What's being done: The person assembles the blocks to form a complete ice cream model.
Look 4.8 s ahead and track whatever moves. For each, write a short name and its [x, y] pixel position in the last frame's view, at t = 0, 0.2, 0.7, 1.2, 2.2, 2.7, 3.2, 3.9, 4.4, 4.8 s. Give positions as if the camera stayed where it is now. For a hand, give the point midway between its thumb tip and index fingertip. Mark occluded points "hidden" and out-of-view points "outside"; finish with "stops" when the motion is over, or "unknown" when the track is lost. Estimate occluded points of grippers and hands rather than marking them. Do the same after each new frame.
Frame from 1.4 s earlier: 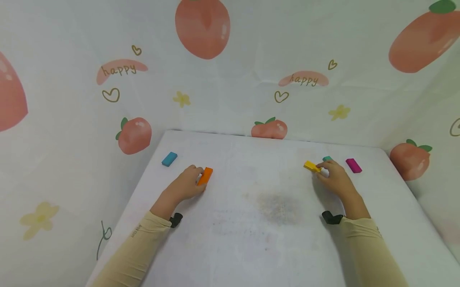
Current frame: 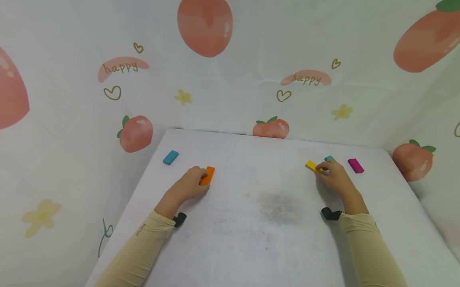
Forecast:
orange block: [207, 177] [209, 177] [216, 178] [224, 180] [238, 190] [242, 193] [246, 198] stops
yellow block: [313, 167] [312, 167] [306, 166] [296, 165] [272, 167] [264, 169] [258, 172] [252, 173] [252, 175] [250, 177]
left hand: [205, 182] [207, 183] [214, 184] [221, 187] [237, 199] [242, 204] [246, 209] [245, 175] stops
right hand: [317, 172] [316, 172] [309, 171] [299, 170] [275, 171] [268, 173] [261, 177] [255, 178] [254, 178] [253, 181]

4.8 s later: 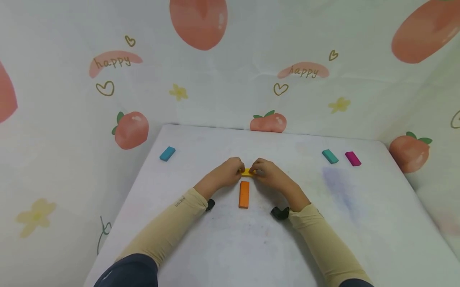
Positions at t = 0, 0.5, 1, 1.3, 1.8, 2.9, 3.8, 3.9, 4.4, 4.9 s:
teal green block: [330, 156] [330, 156] [330, 156] [330, 156] [330, 156] [329, 156] [322, 156] [318, 155] [293, 153] [271, 156]
right hand: [250, 176] [249, 180] [249, 181] [248, 182] [256, 173] [326, 155] [323, 157] [318, 156] [294, 155] [272, 158]

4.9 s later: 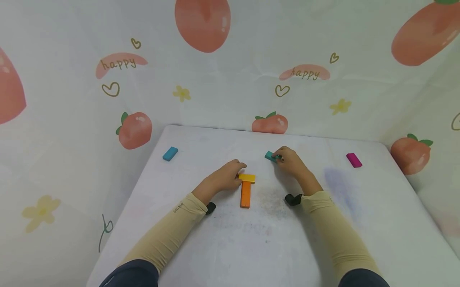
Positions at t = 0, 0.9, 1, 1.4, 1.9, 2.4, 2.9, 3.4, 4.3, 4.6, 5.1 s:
teal green block: [272, 157] [250, 167] [248, 167] [247, 170] stops
magenta block: [354, 160] [354, 160] [354, 160] [354, 160] [354, 160] [354, 160] [354, 160] [354, 160] [354, 159] [353, 159] [335, 156]
right hand: [274, 158] [251, 169] [250, 170] [248, 173] [248, 174] [249, 174] [287, 158] [340, 155] [359, 163] [358, 164] [338, 160]

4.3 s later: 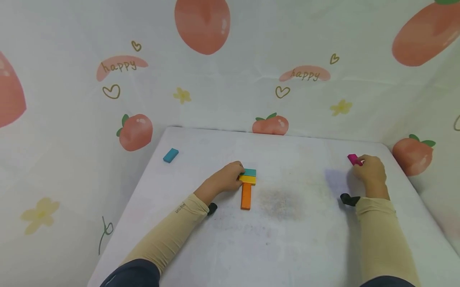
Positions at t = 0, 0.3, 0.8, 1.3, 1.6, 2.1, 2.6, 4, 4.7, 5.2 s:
magenta block: [355, 160] [355, 160] [336, 157] [304, 153] [290, 153] [269, 155] [252, 162] [248, 165] stops
left hand: [242, 180] [242, 180] [241, 180] [242, 178] [241, 178] [241, 178] [241, 178] [241, 180] [207, 161] [166, 156]
right hand: [360, 164] [360, 165] [339, 161] [306, 156] [291, 155] [271, 157] [256, 164] [250, 176] stops

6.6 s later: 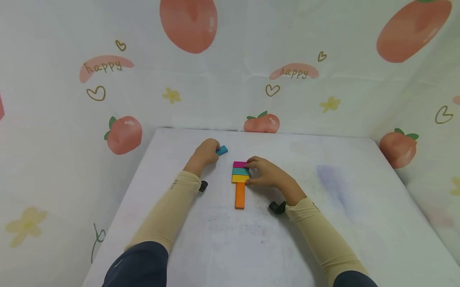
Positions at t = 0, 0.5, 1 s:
blue block: [221, 151] [236, 154] [242, 158]
left hand: [214, 152] [231, 156] [237, 160]

